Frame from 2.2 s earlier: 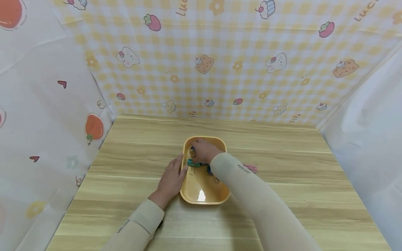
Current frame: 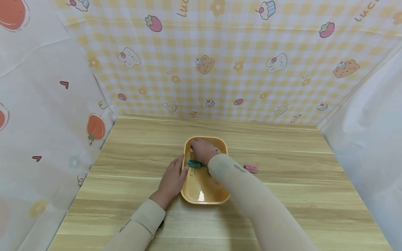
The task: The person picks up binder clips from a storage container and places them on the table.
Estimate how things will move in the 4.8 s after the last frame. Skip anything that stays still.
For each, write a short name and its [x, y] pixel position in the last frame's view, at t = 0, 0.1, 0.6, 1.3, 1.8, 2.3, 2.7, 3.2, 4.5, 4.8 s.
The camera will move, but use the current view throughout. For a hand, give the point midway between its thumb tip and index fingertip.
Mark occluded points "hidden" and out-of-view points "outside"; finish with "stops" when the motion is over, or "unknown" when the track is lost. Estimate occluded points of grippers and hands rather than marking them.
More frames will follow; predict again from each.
blue binder clip: [192, 148] [193, 148] [197, 145] [196, 143] [198, 143] [201, 143] [207, 143] [216, 142] [246, 149] [249, 151]
right hand: [188, 147] [189, 147] [193, 145] [191, 141] [193, 142] [195, 143] [202, 142] [212, 141] [243, 148] [246, 151]

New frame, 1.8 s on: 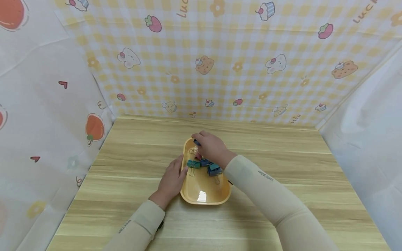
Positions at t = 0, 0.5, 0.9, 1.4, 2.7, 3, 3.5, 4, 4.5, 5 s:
blue binder clip: [197, 143] [201, 143] [207, 143] [216, 142] [245, 149] [248, 151] [253, 153] [259, 157] [264, 161] [266, 164]
right hand: [193, 142] [195, 143] [201, 142] [211, 141] [242, 148] [246, 151] [250, 153] [256, 157] [262, 161] [263, 164]

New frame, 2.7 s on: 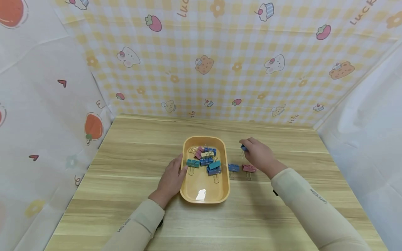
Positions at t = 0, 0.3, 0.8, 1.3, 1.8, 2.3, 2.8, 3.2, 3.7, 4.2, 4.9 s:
blue binder clip: [244, 149] [248, 151] [252, 153] [258, 156] [264, 160] [266, 163] [266, 167] [266, 169] [265, 169] [264, 171] [263, 172]
right hand: [241, 147] [245, 150] [250, 152] [255, 156] [261, 160] [262, 163] [263, 166] [263, 168] [263, 170] [262, 171] [261, 173]

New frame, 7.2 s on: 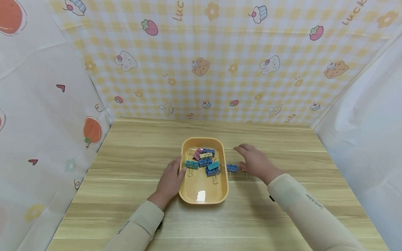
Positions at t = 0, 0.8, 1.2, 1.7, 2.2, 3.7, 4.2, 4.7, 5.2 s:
right hand: [235, 156] [215, 159] [209, 161] [207, 164] [207, 166] stops

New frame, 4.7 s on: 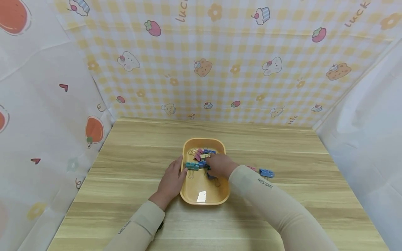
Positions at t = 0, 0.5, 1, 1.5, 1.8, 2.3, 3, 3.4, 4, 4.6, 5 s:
teal binder clip: hidden [209, 166] [212, 165] [216, 162] [219, 160] [226, 158] [240, 159] [246, 158] [258, 158] [269, 161] [274, 164]
right hand: [206, 170] [207, 169] [207, 167] [212, 165] [215, 163] [222, 161] [237, 162] [244, 161] [255, 160] [267, 163] [273, 167]

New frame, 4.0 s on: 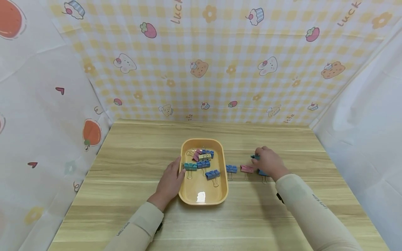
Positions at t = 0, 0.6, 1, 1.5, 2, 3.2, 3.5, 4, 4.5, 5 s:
teal binder clip: [255, 157] [267, 160] [272, 163] [275, 166] [276, 168] [277, 170] [278, 170] [278, 170] hidden hidden
right hand: [253, 159] [265, 162] [270, 166] [274, 168] [275, 171] [277, 174] [277, 174] [277, 174] [275, 168] [264, 161]

